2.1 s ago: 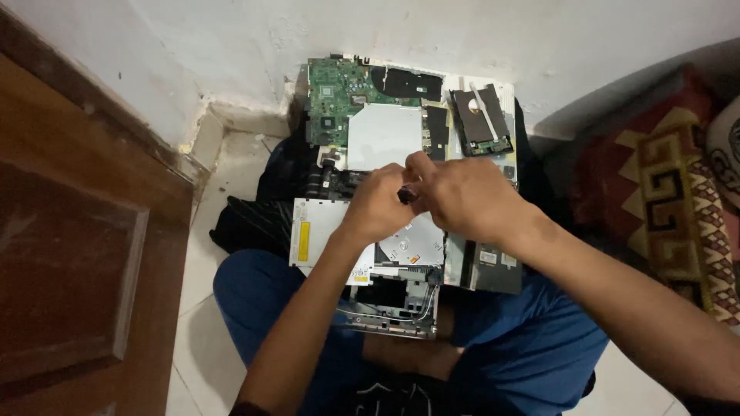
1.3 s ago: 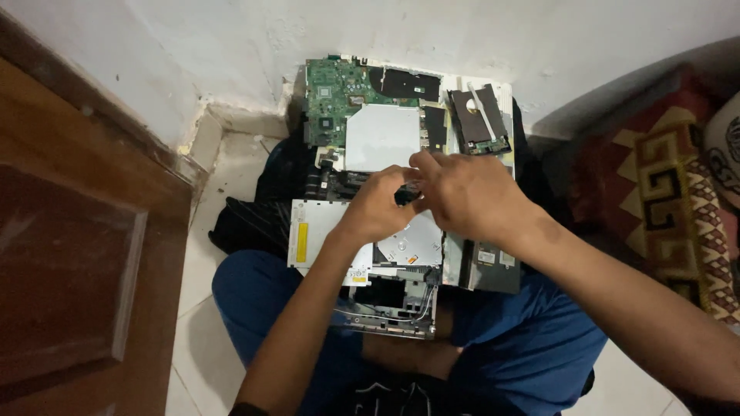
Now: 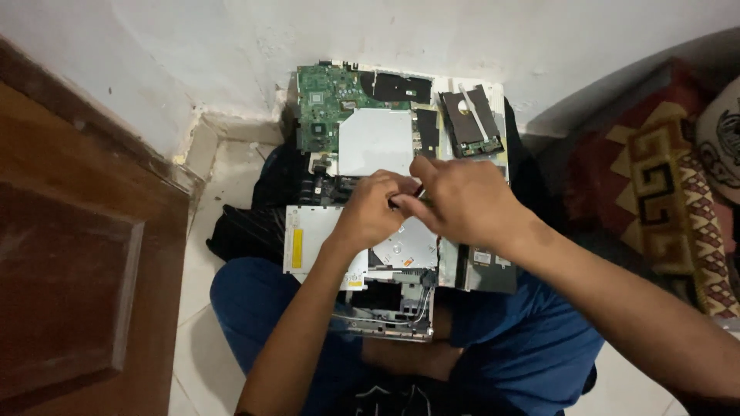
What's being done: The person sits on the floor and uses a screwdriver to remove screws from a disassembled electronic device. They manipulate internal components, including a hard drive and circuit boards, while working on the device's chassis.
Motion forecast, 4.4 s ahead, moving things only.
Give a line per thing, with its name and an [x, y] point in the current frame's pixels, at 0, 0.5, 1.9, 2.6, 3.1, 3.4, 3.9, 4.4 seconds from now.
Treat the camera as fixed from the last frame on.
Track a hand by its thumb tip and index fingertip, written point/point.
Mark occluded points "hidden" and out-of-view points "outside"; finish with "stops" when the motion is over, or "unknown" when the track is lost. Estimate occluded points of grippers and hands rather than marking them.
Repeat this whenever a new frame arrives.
small black-handled screwdriver: [413, 194] [403, 201] [458, 205] [450, 205] [442, 207] [434, 207] [431, 207] [421, 206]
left hand: [413, 203]/[412, 196] [412, 209]/[410, 202] [403, 226]/[403, 220] [401, 227]/[403, 218] [400, 229]/[397, 219] [401, 228]/[398, 214] stops
right hand: [410, 203]/[423, 185] [422, 193]/[429, 196] [468, 207]/[463, 197] [461, 205]/[454, 198] [453, 206]/[444, 199] [446, 209]/[437, 200] [443, 207]/[436, 201] [441, 209]/[438, 209]

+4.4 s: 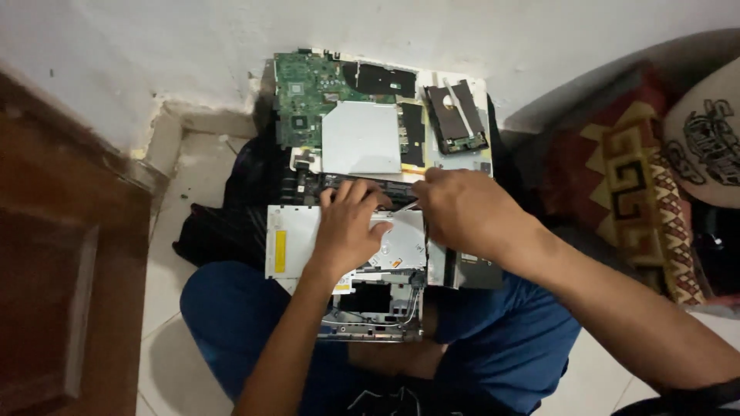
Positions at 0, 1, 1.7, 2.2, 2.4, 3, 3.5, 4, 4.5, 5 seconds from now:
small black-handled screwdriver: [413, 203] [395, 206] [390, 204] [386, 201] [389, 201] [396, 198] [391, 199] [407, 202] [411, 199] [413, 200]
left hand: [388, 227]/[386, 208] [399, 211]/[406, 210] [408, 203]/[409, 204] [409, 201]/[408, 201] [416, 202]/[406, 203] [414, 209]/[409, 200] [403, 199]/[407, 202] [383, 213]/[379, 190] [386, 210]/[362, 161] [386, 212]/[364, 162]
right hand: [434, 206]/[430, 206] [421, 198]/[426, 208] [414, 200]/[400, 195] [404, 199]/[401, 193] [406, 200]/[402, 186] [416, 199]/[403, 179] [407, 196]/[402, 179] [416, 193]/[419, 180] [415, 200]/[405, 183] [429, 204]/[431, 201]

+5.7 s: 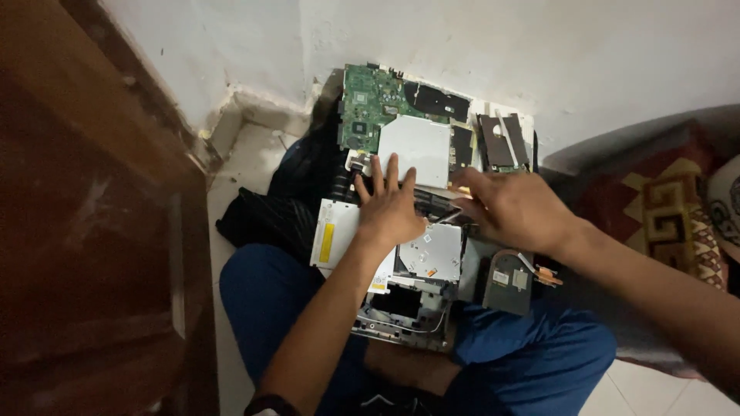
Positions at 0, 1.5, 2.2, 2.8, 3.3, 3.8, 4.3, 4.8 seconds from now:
small black-handled screwdriver: [454, 214] [456, 220] [457, 213] [459, 215] [446, 216] [454, 215] [439, 219] [440, 220]
right hand: [460, 204]/[464, 190] [464, 227]/[475, 225] [468, 214]/[463, 199] [470, 214]/[449, 192] [452, 212]/[452, 211] [473, 219]/[485, 228] [458, 220]/[460, 224] [469, 216]/[464, 218]

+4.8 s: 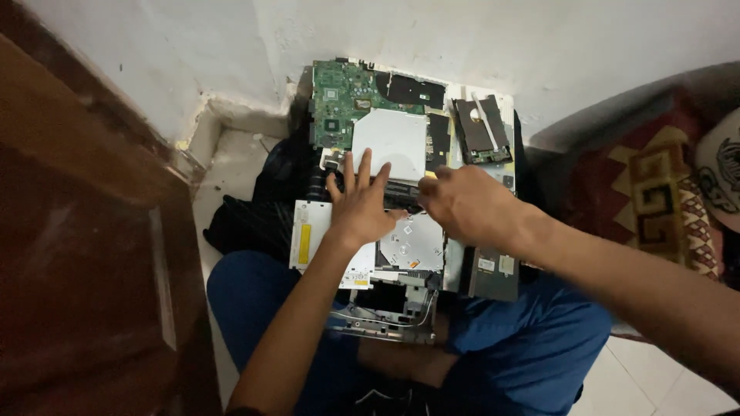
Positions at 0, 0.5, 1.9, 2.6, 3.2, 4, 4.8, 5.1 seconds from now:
small black-handled screwdriver: [420, 211] [433, 207] [438, 207] [437, 206] [432, 208] stops
left hand: [408, 214]/[387, 167] [405, 214]/[387, 167] [414, 233]/[409, 210] [414, 233]/[406, 213] [415, 233]/[403, 214] stops
right hand: [447, 205]/[444, 208] [453, 209]/[439, 209] [445, 204]/[440, 190] [443, 203]/[450, 200] [445, 212]/[439, 213] [440, 212]/[438, 218] [444, 206]/[437, 213] [438, 208]/[445, 205]

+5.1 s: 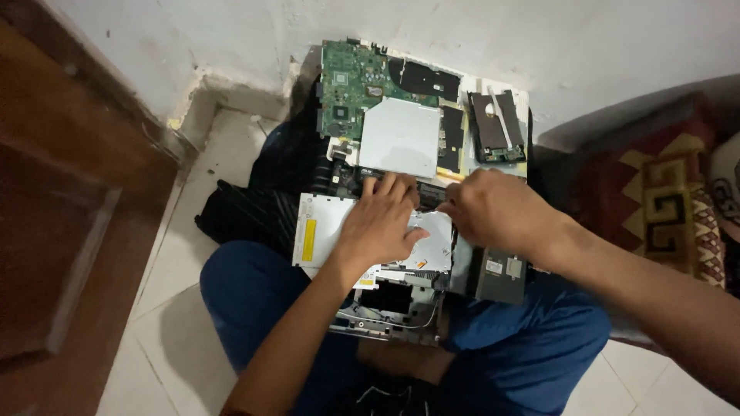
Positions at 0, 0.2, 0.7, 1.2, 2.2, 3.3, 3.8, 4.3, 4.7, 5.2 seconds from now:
right hand: [451, 211]/[458, 208] [440, 211]/[445, 215] [461, 212]/[464, 214] [450, 214]/[465, 212] [450, 213]/[457, 225] [465, 211]/[453, 208] [452, 206]/[449, 217] [447, 210]/[449, 214] [442, 210]/[446, 216] [446, 212]/[452, 211]

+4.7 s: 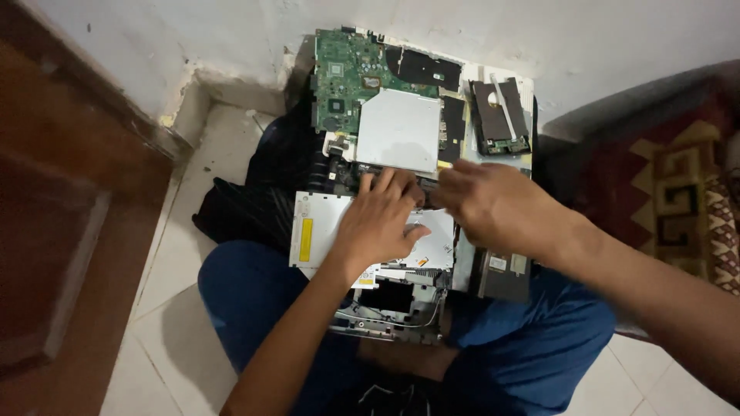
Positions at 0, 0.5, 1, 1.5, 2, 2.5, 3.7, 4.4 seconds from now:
right hand: [445, 206]/[449, 211] [449, 208]/[455, 207] [451, 212]/[457, 217] [458, 204]/[465, 194] [446, 216]/[459, 213] [449, 199]/[453, 204] [435, 210]/[437, 213] [442, 209]/[447, 216]

